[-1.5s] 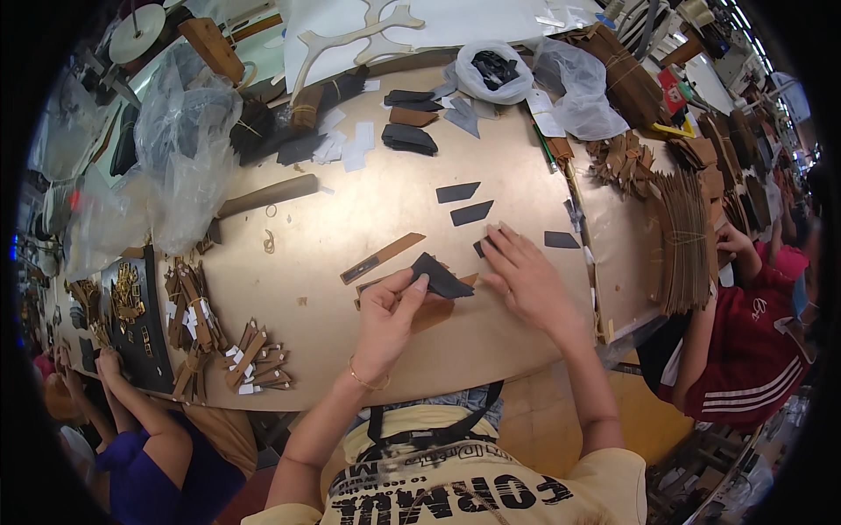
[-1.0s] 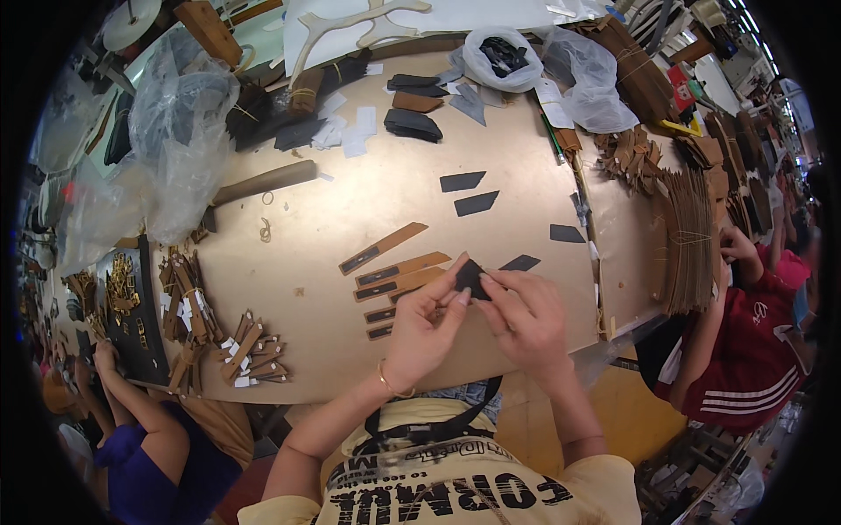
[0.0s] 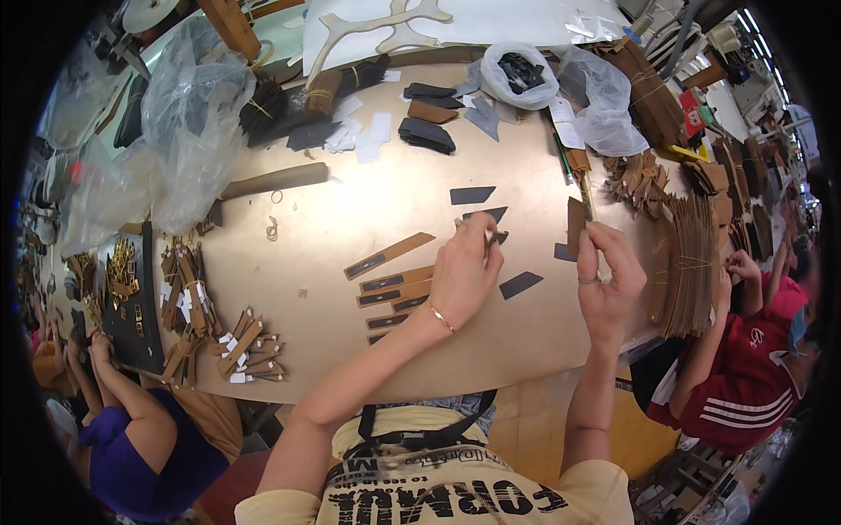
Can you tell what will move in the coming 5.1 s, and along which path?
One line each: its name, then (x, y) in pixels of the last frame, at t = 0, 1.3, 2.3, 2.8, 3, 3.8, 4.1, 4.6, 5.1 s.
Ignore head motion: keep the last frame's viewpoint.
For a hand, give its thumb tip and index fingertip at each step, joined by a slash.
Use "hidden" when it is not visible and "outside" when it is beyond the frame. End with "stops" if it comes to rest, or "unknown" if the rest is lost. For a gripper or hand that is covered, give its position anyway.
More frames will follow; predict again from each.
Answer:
brown leather strap with pointed tip: (389, 255) (389, 255) (396, 249) (447, 233) (472, 235) (469, 226) stops
small stack of black leather pieces: (577, 226) (471, 150) stops
black angled leather piece: (520, 283) (520, 283) (508, 327) stops
black angled leather piece: (565, 252) (565, 252) (516, 279) stops
black angled leather piece: (495, 238) (495, 253) (482, 253) stops
left hand: (495, 244)/(490, 230) (482, 251)/(469, 246) (382, 262)/(379, 248) (427, 237)/(432, 236) (455, 234)/(462, 229) (453, 235)/(454, 230) stops
right hand: (582, 241)/(585, 224) (497, 164)/(492, 145) (515, 314)/(517, 292) (480, 252)/(485, 200) (487, 242)/(486, 201) (490, 230)/(503, 191) (489, 228)/(505, 195) stops

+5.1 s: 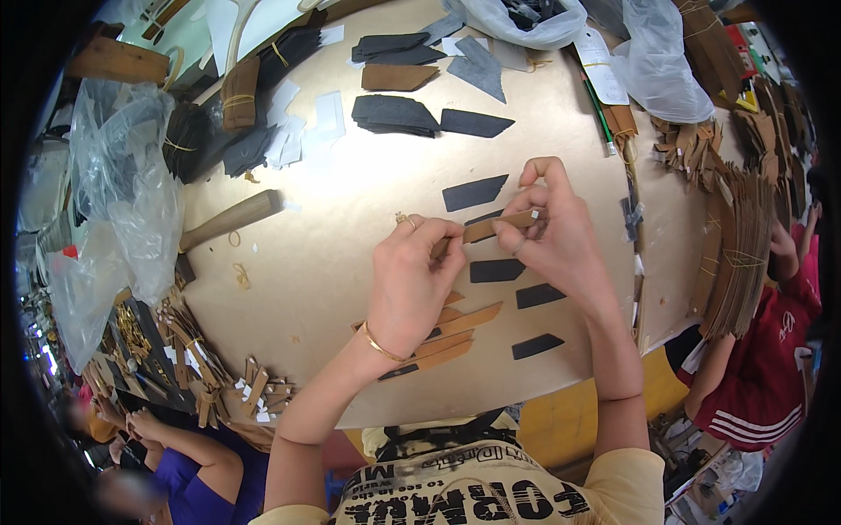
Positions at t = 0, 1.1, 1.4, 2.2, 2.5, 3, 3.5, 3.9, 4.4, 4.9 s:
brown leather strap with pointed tip: (478, 231) (484, 226) (485, 221) (490, 217) (486, 218) (495, 210) (489, 211) (476, 210) (477, 215) (486, 212)
small white paper slip: hidden hidden hidden hidden hidden (324, 145) (467, 219) (466, 209) stops
left hand: (454, 244)/(456, 232) (457, 248)/(465, 231) (455, 240)/(462, 226) (480, 242)/(471, 230) (472, 235)/(466, 228) (326, 168)/(322, 148) (450, 242)/(472, 228) (438, 243)/(464, 229) (422, 240)/(453, 235) (452, 262)/(467, 234)
right hand: (498, 224)/(523, 184) (532, 223)/(536, 198) (519, 244)/(511, 217) (502, 222)/(499, 211) (508, 220)/(506, 209) (506, 212)/(509, 208) (501, 211)/(503, 208) (487, 230)/(489, 213) (490, 260)/(477, 231) (500, 253)/(489, 226)

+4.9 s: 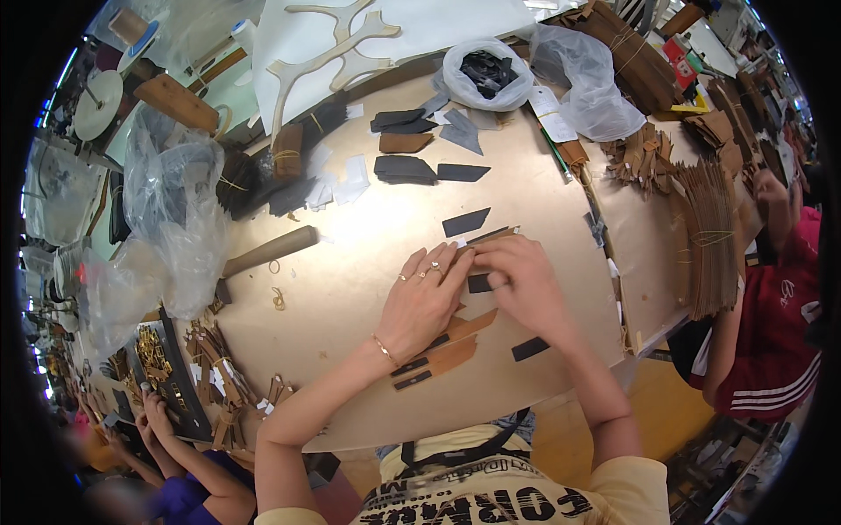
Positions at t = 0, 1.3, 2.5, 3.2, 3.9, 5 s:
left hand: (454, 285)/(464, 259) (464, 287)/(481, 252) (471, 291)/(482, 254) (485, 290)/(489, 256) stops
right hand: (492, 272)/(480, 251) (508, 238)/(516, 230) (501, 232)/(508, 224) (509, 238)/(516, 234) (502, 243)/(520, 241) (501, 241)/(508, 217)

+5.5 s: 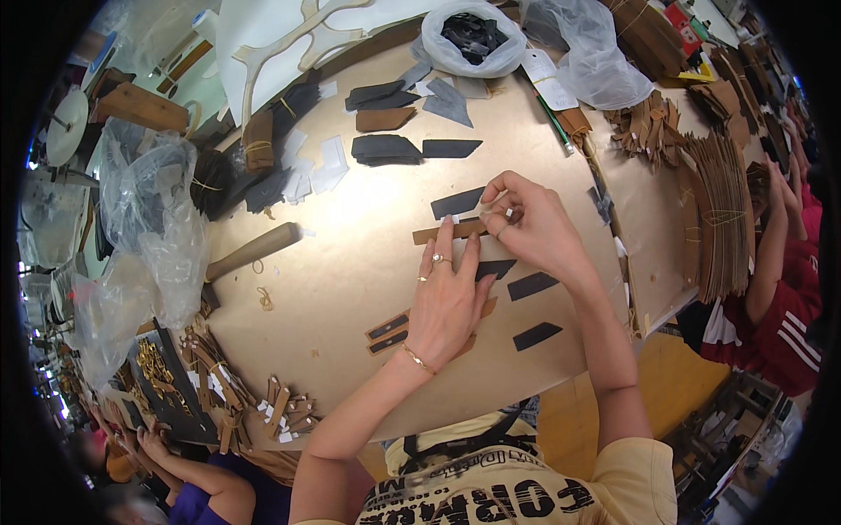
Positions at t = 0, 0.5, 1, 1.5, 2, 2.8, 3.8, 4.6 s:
brown leather strap with pointed tip: (461, 230) (460, 228) (463, 229) (464, 230) (463, 228) (468, 227) (487, 205) (369, 277)
left hand: (489, 277)/(475, 234) (490, 275)/(474, 233) (491, 278)/(475, 239) (491, 279)/(474, 238) (490, 279)/(472, 238) (496, 277)/(478, 226) (449, 271)/(409, 222) (373, 313)/(361, 286)
right hand: (492, 220)/(491, 203) (473, 211)/(476, 185) (496, 218)/(509, 205) (495, 221)/(509, 208) (495, 222)/(510, 207) (521, 216)/(533, 194) (509, 210)/(515, 198) (384, 256)/(377, 244)

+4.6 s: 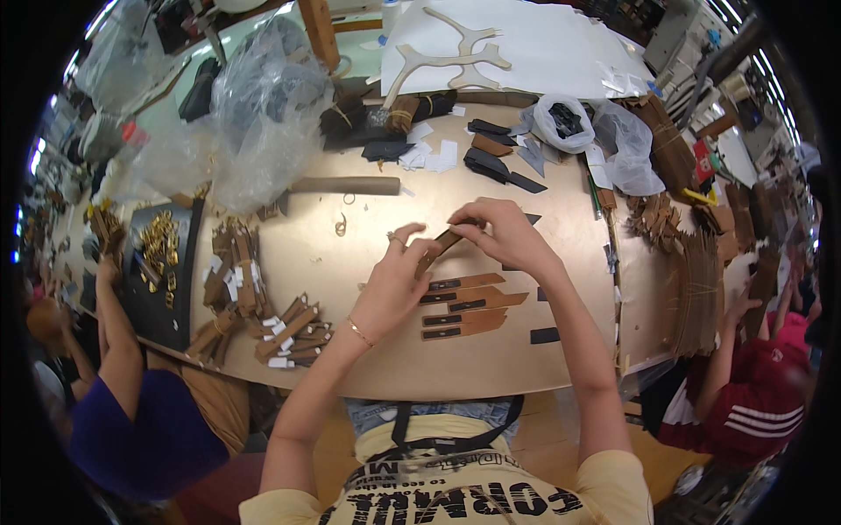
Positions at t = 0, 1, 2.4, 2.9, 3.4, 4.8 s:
brown leather strap with pointed tip: (443, 243) (434, 220) (439, 225) (438, 231) (442, 228) (282, 324)
left hand: (431, 273)/(436, 245) (467, 261)/(475, 248) (415, 247)/(426, 239) (411, 251)/(422, 240) (423, 253)/(425, 242) (279, 296)/(262, 289)
right hand: (461, 232)/(458, 222) (432, 224)/(436, 221) (437, 225)/(439, 223) (457, 255)/(440, 250) (450, 217)/(453, 199) (546, 255)/(544, 247)

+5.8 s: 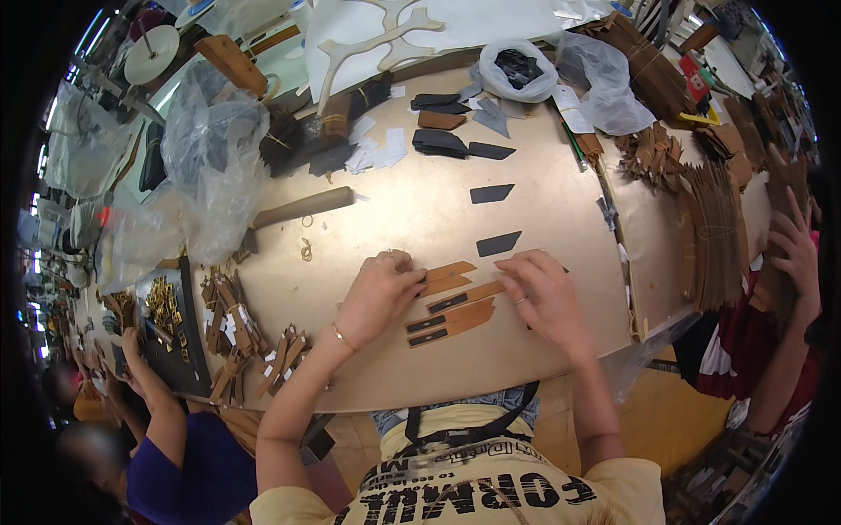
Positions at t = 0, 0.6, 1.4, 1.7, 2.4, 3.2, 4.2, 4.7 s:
brown leather strap with pointed tip: (435, 274) (436, 243) (481, 246) (481, 242) (480, 239) (490, 239) stops
left hand: (418, 290)/(421, 275) (428, 257)/(431, 253) (466, 259)/(459, 257) (467, 258)/(463, 257) (469, 258)/(462, 257) (464, 274)/(477, 256) (462, 270)/(475, 257) (466, 267)/(473, 256)
right hand: (507, 279)/(505, 266) (508, 272)/(516, 235) (505, 245)/(511, 229) (507, 246)/(517, 228) (505, 248)/(519, 229) (522, 241)/(534, 219) (531, 238)/(542, 223) (525, 266)/(520, 241)

